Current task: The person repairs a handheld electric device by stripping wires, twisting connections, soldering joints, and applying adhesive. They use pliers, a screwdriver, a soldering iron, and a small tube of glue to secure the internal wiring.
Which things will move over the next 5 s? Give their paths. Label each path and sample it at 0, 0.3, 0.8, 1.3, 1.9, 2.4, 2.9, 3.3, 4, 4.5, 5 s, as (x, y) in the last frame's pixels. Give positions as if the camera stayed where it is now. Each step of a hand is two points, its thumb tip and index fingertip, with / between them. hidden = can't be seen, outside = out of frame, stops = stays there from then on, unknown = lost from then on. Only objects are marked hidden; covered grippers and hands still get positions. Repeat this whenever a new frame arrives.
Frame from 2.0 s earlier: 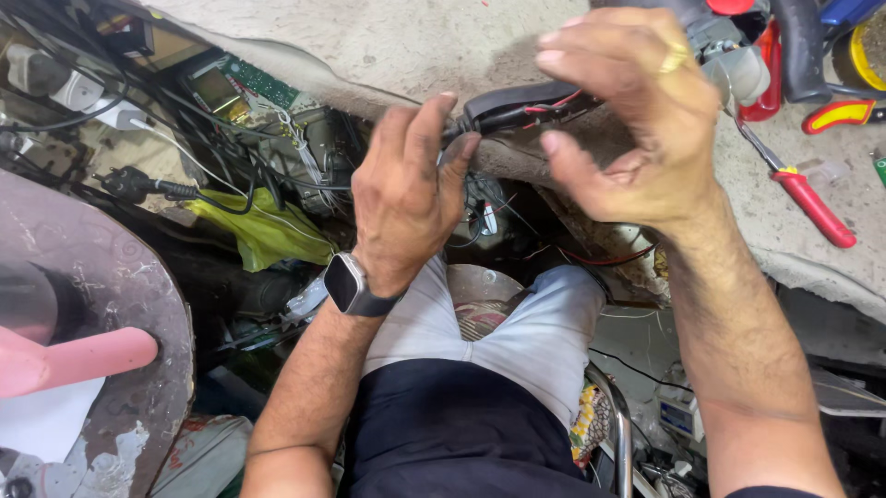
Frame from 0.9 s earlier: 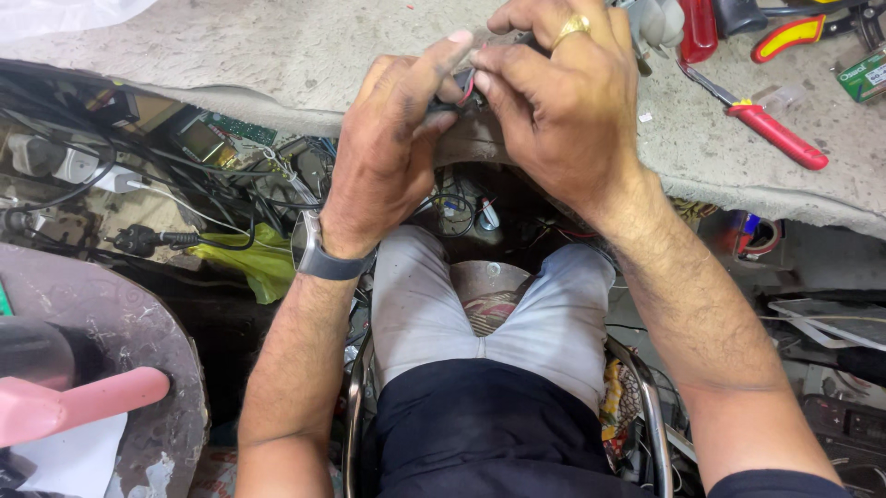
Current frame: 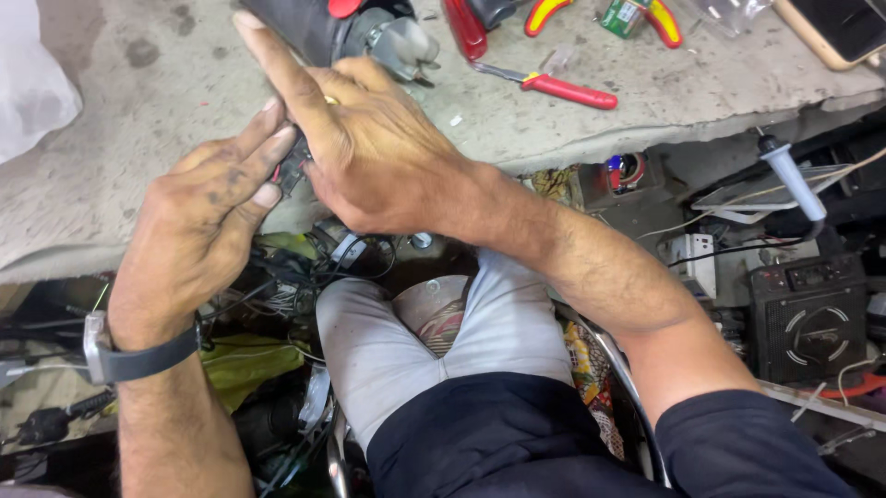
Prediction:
grey opened hair dryer: (332, 35) (339, 72) (349, 76) (364, 75) (364, 72) (366, 73) (358, 60) (368, 54) (369, 49) stops
red and yellow wire stripper: (598, 11) (598, 11) (572, 29) (544, 48) (509, 72) (478, 92) (522, 26) (519, 136) (315, 184) (303, 182) (303, 182)
left hand: (281, 194)/(291, 139) (276, 187)/(285, 132) (302, 185)/(290, 129) (305, 182)/(271, 151) (300, 189)/(264, 163) (293, 177)/(272, 157) (273, 153)/(257, 133) (276, 149)/(268, 129) (282, 153)/(275, 128) (281, 158)/(272, 133) (279, 159)/(268, 137)

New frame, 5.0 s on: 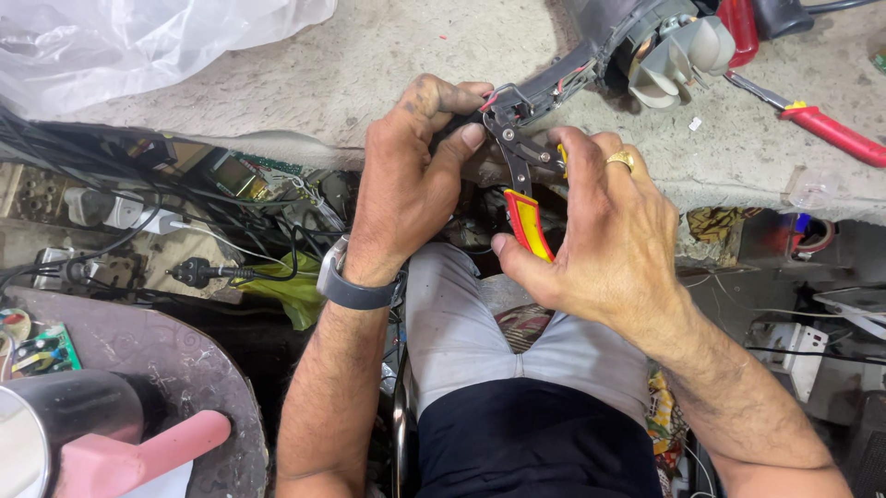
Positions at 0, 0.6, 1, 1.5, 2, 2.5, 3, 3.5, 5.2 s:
grey opened hair dryer: (612, 41) (616, 43) (614, 36) (613, 44) (605, 58) (604, 58) (585, 68) (600, 56) (608, 55)
red and yellow wire stripper: (526, 169) (554, 170) (785, 197) (833, 99) (840, 110) stops
left hand: (474, 130)/(477, 108) (476, 129)/(480, 108) (480, 125)/(479, 103) (483, 131)/(476, 108) (473, 137)/(470, 114) (486, 140)/(473, 118) (480, 140)/(476, 113) (474, 134)/(469, 105) (467, 141)/(455, 121)
right hand: (506, 243)/(565, 133) (525, 254)/(579, 131) (702, 212)/(793, 155) (761, 105)/(822, 94) (480, 127)/(513, 124) (498, 117)/(503, 131) (494, 129)/(512, 131) (483, 278)/(510, 271) outside

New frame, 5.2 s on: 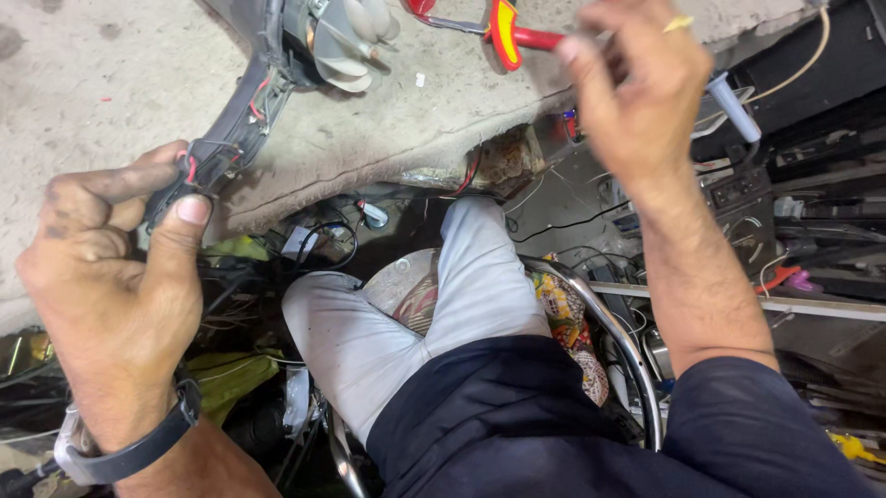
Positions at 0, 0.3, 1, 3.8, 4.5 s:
grey opened hair dryer: (284, 55) (276, 57) (271, 34) (237, 82) (269, 34)
red and yellow wire stripper: (507, 28) (507, 28) (582, 25) (236, 119) outside
left hand: (196, 201)/(162, 190) (192, 193)/(162, 180) (204, 169)/(160, 154) (177, 155)/(94, 110) (170, 124)/(89, 59)
right hand: (595, 62)/(597, 47) outside (536, 68)/outside (310, 152)/(256, 30) outside

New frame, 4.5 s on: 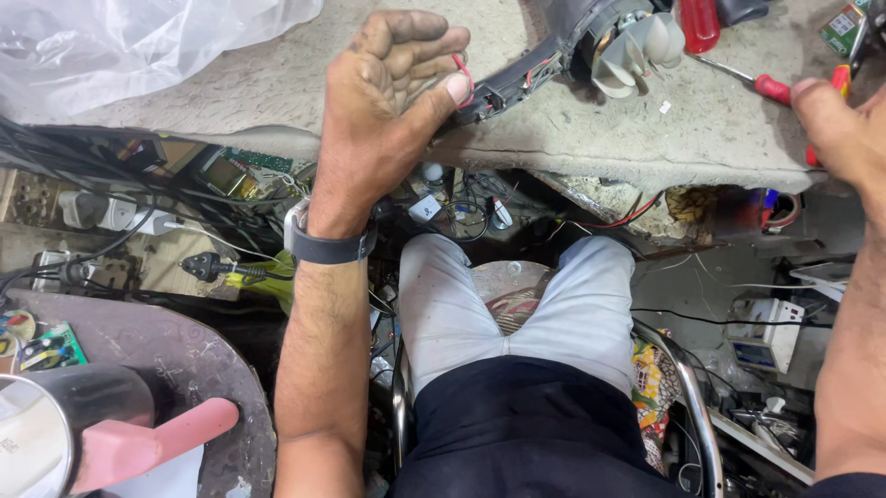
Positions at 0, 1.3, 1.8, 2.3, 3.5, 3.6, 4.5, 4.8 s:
grey opened hair dryer: (579, 41) (571, 39) (572, 33) (575, 26) (574, 35) (575, 37) (579, 26) (585, 25)
red and yellow wire stripper: (847, 76) (875, 49) stops
left hand: (469, 80)/(450, 18) (478, 95)/(484, 44) (484, 114)/(487, 77) (483, 123)/(474, 103) (469, 144)/(476, 127) (470, 147)/(480, 129) (512, 128)/(501, 108) (510, 132)/(510, 108)
right hand: (801, 83)/(816, 94) (491, 109)/(518, 84) (509, 103)/(523, 85) (503, 101)/(509, 78) (486, 149)/(512, 125) (492, 148)/(514, 130) (550, 119)/(555, 100) (535, 122)/(545, 105)

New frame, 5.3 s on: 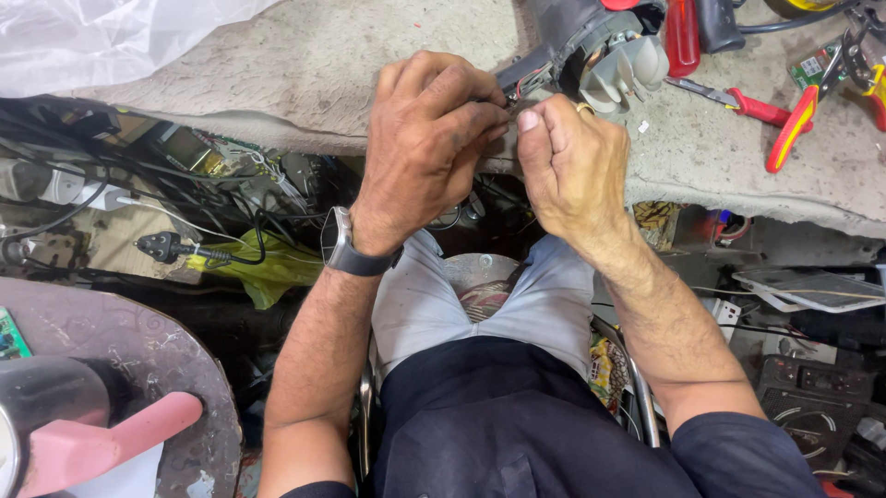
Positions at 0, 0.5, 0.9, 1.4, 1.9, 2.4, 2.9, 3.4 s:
left hand: (499, 132)/(499, 121) (501, 132)/(499, 118) (500, 124)/(492, 111) (496, 101)/(492, 85) (483, 89)/(488, 72) (492, 116)/(482, 117) (494, 115)/(493, 109) (491, 115)/(491, 115)
right hand: (521, 114)/(534, 130) (520, 124)/(529, 124) (553, 112)/(543, 116) (538, 101)/(552, 84) (526, 101)/(534, 80) (522, 92)/(530, 67) (517, 102)/(527, 77) (713, 150)/(740, 131)

